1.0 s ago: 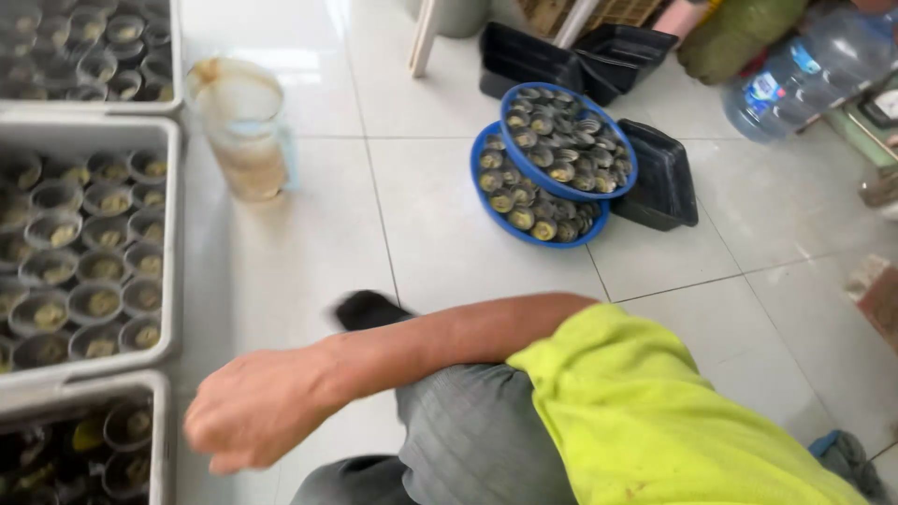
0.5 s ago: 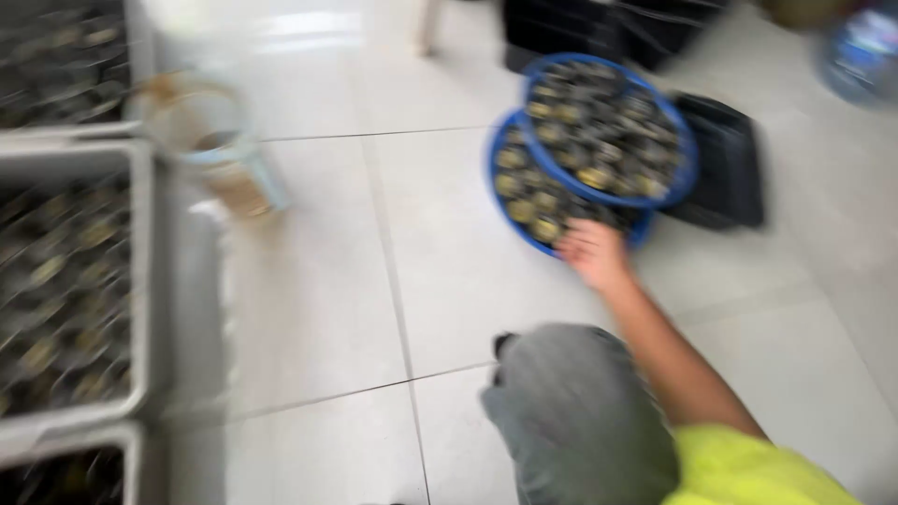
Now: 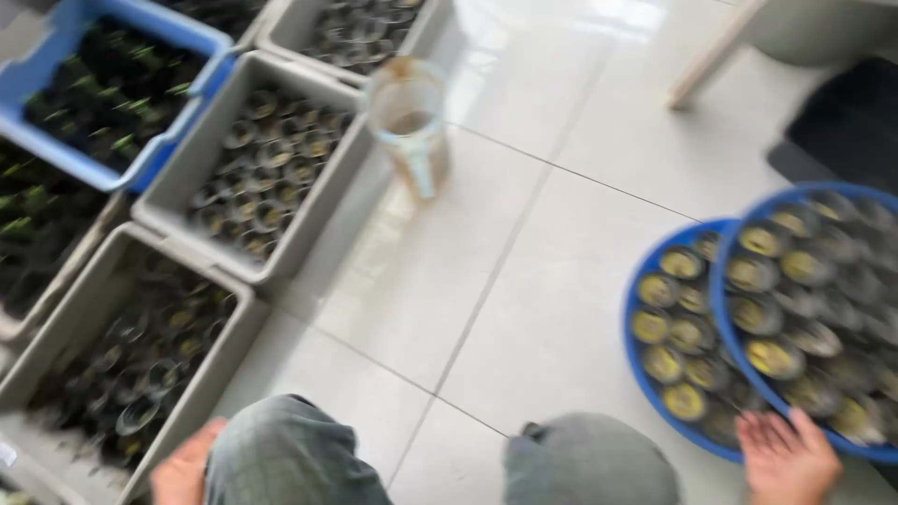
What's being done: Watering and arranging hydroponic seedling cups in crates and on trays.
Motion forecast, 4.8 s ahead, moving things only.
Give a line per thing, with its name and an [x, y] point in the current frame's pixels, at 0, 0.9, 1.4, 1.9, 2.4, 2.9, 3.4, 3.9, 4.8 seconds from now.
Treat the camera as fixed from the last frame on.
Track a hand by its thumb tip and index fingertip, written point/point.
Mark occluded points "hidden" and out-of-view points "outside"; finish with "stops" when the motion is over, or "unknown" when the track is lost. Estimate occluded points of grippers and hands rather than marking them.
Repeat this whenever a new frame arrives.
round blue tray of seedling cups: [839, 320] [774, 274] [739, 254] [542, 208] [104, 458] [75, 498] outside outside [75, 450]
left hand: [191, 429]/[198, 406] [636, 254]/[637, 251] [597, 263]/[600, 258] [397, 327]/[406, 315] outside outside outside outside outside
right hand: [800, 418]/[770, 420] [786, 417]/[778, 404] [765, 405]/[771, 401] [681, 318]/[675, 301] [275, 414]/[270, 401] [199, 445]/[193, 433] [179, 455]/[175, 436] [169, 460]/[171, 444] [170, 367]/[164, 360]

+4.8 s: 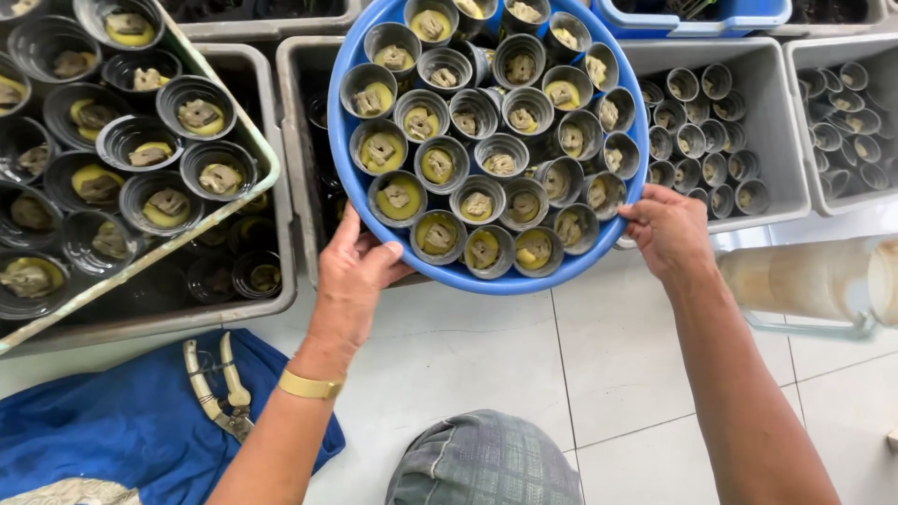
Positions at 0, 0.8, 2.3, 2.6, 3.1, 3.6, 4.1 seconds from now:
round blue tray of seedling cups: [488, 133] [501, 139] [425, 151] [427, 150] [431, 141] [435, 137] [448, 143]
left hand: [399, 245]/[378, 184] [422, 254]/[405, 210] [332, 268]/[313, 225] [332, 264]/[314, 221] [340, 268]/[341, 235] [344, 265]/[340, 229] [368, 279]/[346, 225]
right hand: [627, 206]/[624, 194] [632, 203]/[627, 201] [561, 220]/[553, 207] [562, 221]/[552, 209] [574, 215]/[561, 207] [578, 213]/[559, 207] [590, 207]/[576, 208]

